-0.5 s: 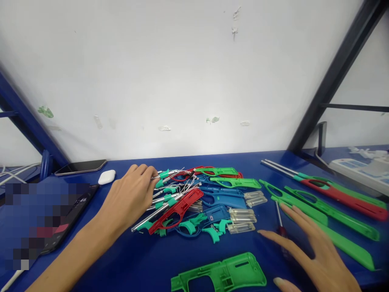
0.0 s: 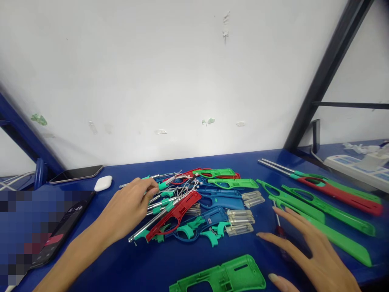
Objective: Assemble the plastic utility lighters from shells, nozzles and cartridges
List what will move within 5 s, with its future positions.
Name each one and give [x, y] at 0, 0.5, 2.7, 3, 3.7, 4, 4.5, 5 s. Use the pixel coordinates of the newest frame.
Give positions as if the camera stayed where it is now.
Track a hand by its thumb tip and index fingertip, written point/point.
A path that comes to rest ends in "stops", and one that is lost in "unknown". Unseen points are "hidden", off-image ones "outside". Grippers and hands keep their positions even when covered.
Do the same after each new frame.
green plastic lighter shell half: [220, 278] [220, 278] [222, 283] [222, 286] stops
metal nozzle with teal collar and wires: hidden [159, 195] [161, 275] outside outside outside stops

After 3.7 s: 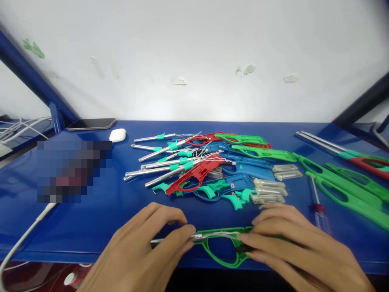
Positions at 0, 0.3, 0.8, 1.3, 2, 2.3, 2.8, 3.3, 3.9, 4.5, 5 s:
metal nozzle with teal collar and wires: [165, 241] [166, 240] [166, 240] [168, 239] [167, 239] [166, 238] [166, 238] [172, 236] [174, 235] [169, 234] [171, 232]
teal plastic trigger: [207, 191] [207, 191] [207, 191] [207, 191] [207, 191] [207, 191] [207, 191] [207, 191] [207, 189] [216, 210] [225, 233]
left hand: [172, 239]/[194, 240] [172, 236]/[196, 238] [183, 237]/[195, 243] [186, 237]/[195, 251] [195, 241]/[196, 235] [193, 237]/[196, 234] [194, 238]/[198, 236] [187, 225]/[193, 213] [195, 186]/[197, 189] [195, 204]/[201, 206] [193, 224]/[206, 236]
right hand: [251, 253]/[240, 241] [251, 253]/[239, 241] [251, 254]/[238, 242] [252, 253]/[239, 241] [258, 253]/[250, 248] [269, 251]/[250, 248] [259, 247]/[251, 246] [261, 248]/[250, 248] [260, 249]/[251, 250] [258, 245]/[251, 248] [255, 246]/[249, 248]

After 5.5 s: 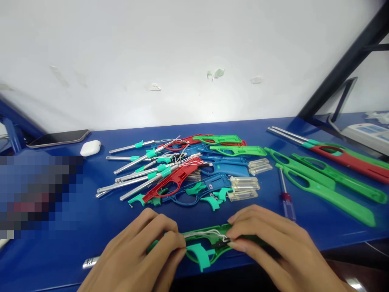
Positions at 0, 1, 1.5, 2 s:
teal plastic trigger: [201, 255] [202, 246] [203, 241] [204, 243]

